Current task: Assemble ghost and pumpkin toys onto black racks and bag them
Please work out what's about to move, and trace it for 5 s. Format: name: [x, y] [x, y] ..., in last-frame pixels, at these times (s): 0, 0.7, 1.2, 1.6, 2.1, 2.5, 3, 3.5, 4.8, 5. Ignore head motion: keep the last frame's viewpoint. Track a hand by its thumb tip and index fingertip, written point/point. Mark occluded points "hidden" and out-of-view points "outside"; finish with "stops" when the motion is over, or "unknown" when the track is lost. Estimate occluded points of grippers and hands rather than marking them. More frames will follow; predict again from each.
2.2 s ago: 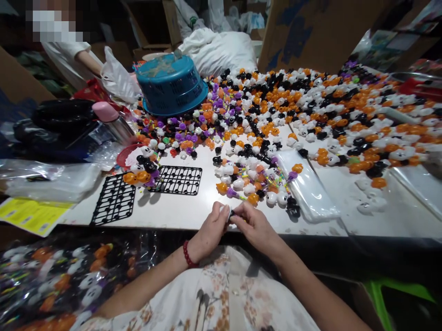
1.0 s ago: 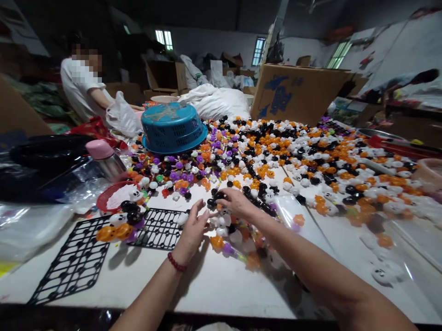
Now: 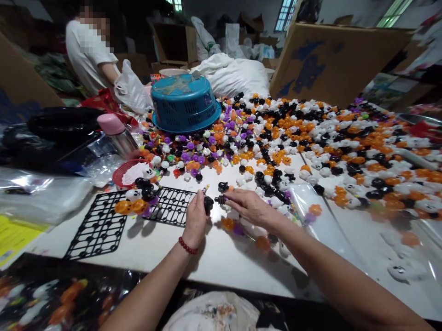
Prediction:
black toy with black collar: [209, 203] [224, 224] [222, 219] [219, 220] [214, 222] stops
orange pumpkin toy with black collar: hidden hidden hidden hidden hidden [222, 197] [229, 209] [229, 220] [207, 199] [207, 202]
left hand: [201, 191]/[208, 201] [220, 207]/[222, 224] [216, 215]/[216, 221] [219, 214]/[222, 217] [213, 204]/[213, 197] [223, 191]/[221, 190] [228, 198]/[229, 205] [227, 206]/[227, 218] [206, 190]/[205, 200] [214, 196]/[212, 199]
right hand: [226, 202]/[222, 204] [225, 226]/[227, 233] [242, 175]/[242, 175] [229, 159]/[234, 154] [222, 165]/[220, 164] [227, 197]/[223, 197] [246, 217]/[242, 217] [242, 227]/[244, 236] [234, 191]/[231, 191] [240, 183]/[238, 182]

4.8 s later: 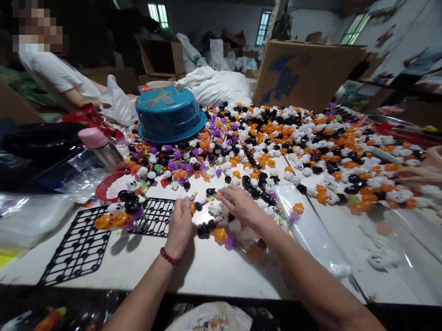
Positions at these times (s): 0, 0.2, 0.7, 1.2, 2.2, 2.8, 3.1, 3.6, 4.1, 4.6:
orange pumpkin toy with black collar: [193, 208] [193, 211] [194, 218] [195, 225] stops
white ghost toy on striped stick: hidden hidden [194, 192] [192, 194] [207, 207] [188, 203] [181, 204] hidden hidden hidden
left hand: [190, 199]/[191, 209] [199, 204]/[198, 207] [202, 187]/[201, 188] [191, 185]/[195, 191] [202, 194]/[204, 205] [186, 194]/[187, 205] [175, 200]/[177, 205] [204, 182]/[205, 184] [231, 164]/[226, 162] [240, 164]/[235, 164]
right hand: [219, 197]/[216, 197] [227, 188]/[225, 188] [206, 187]/[204, 183] [216, 172]/[220, 174] [213, 203]/[214, 204] [225, 184]/[224, 185] [213, 208]/[210, 203] [242, 185]/[240, 178] [251, 208]/[250, 194] [260, 220]/[261, 201]

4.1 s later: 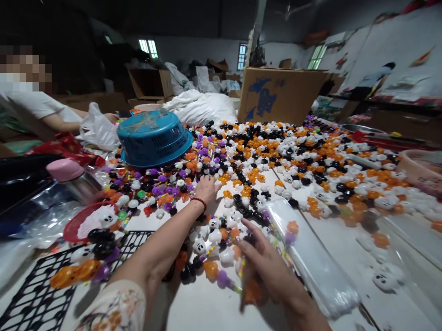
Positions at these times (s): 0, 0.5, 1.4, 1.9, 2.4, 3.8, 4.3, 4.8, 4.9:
white ghost toy with black collar: hidden hidden [228, 277] [204, 250] hidden hidden hidden hidden hidden
orange pumpkin toy with purple collar: hidden hidden hidden hidden hidden [180, 272] outside outside outside
left hand: [221, 185]/[216, 182] [230, 185]/[225, 184] [227, 252]/[228, 268] [201, 238]/[198, 253] [196, 235]/[198, 239] [178, 258]/[188, 254] [167, 327]/[182, 313] outside outside
right hand: [242, 240]/[241, 219] [253, 253]/[253, 227] [242, 287]/[236, 282] [234, 250]/[223, 257] [217, 192]/[210, 190] [200, 285]/[196, 266] outside/[193, 330] outside outside

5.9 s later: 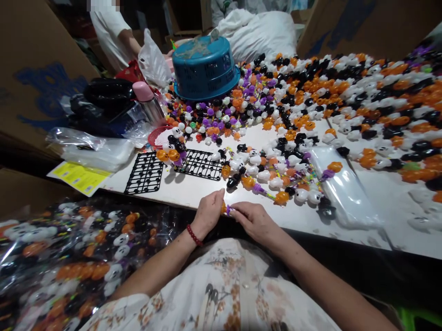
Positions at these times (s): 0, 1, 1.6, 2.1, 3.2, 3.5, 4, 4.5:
white ghost toy with black collar: [216, 156] [216, 156] hidden hidden hidden hidden [227, 164] [211, 142]
orange pumpkin toy with purple collar: [223, 208] [227, 146] [209, 153] [199, 152] [195, 157] [196, 161] [192, 154] [192, 154]
left hand: [224, 189]/[221, 206] [215, 196]/[217, 185] [191, 185]/[199, 169] [193, 172]/[198, 158] [196, 168]/[197, 150] [198, 171]/[201, 152] [197, 166]/[198, 147] [186, 159]/[191, 148]
right hand: [232, 211]/[231, 219] [230, 167]/[230, 173] [208, 176]/[209, 179] [198, 174]/[193, 168] [202, 172]/[196, 171] [200, 174]/[193, 173] [227, 156]/[222, 159] [211, 153]/[211, 150]

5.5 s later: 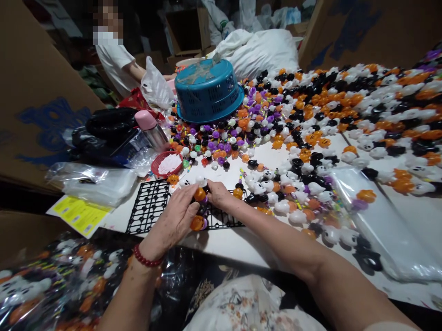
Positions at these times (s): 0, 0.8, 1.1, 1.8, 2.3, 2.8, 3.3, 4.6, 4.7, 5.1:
orange pumpkin toy with black collar: [238, 193] [238, 193] [238, 193] [215, 187] [223, 210] [238, 238] [248, 222] [215, 222] stops
orange pumpkin toy with purple collar: [265, 214] [265, 214] [265, 214] [265, 214] [265, 214] [265, 214] [265, 214] [265, 214] [265, 214] [238, 214]
left hand: [197, 205]/[201, 187] [199, 205]/[202, 185] [201, 197]/[203, 181] [216, 262]/[222, 249] [224, 243]/[224, 227] [239, 241]/[240, 240] [223, 245]/[226, 237] [217, 243]/[221, 230] [217, 244]/[221, 230] [207, 263]/[213, 250]
right hand: [204, 193]/[200, 188] [208, 192]/[205, 189] [205, 193]/[205, 191] [239, 177]/[236, 179] [239, 213]/[240, 214] [240, 259]/[236, 251] [233, 231]/[235, 229] [283, 231]/[280, 225] [287, 232]/[287, 230] [266, 223]/[260, 221]

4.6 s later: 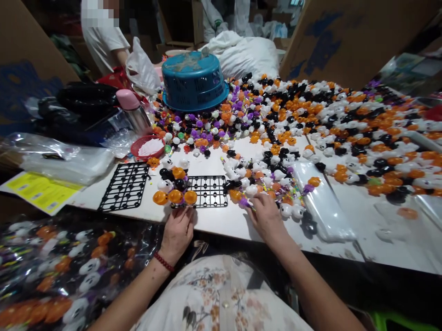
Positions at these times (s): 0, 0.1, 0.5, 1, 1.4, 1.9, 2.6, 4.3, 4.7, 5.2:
white ghost toy with black collar: hidden hidden hidden hidden hidden [230, 186] [211, 175] hidden [196, 195] hidden
orange pumpkin toy with purple collar: [235, 195] [235, 195] [211, 191] [185, 192] [189, 194] hidden hidden hidden hidden hidden
left hand: [190, 218]/[195, 206] [191, 220]/[196, 206] [177, 223]/[183, 207] [191, 200]/[199, 178] [192, 197]/[201, 172] [192, 196]/[196, 181] [190, 195]/[193, 183] [198, 207]/[196, 197] [193, 200]/[198, 186] [196, 202]/[197, 187]
right hand: [248, 206]/[246, 202] [251, 208]/[252, 207] [233, 196]/[228, 195] [193, 178]/[193, 182] [192, 181]/[185, 183] [228, 189]/[229, 184] [198, 187]/[201, 187] unknown

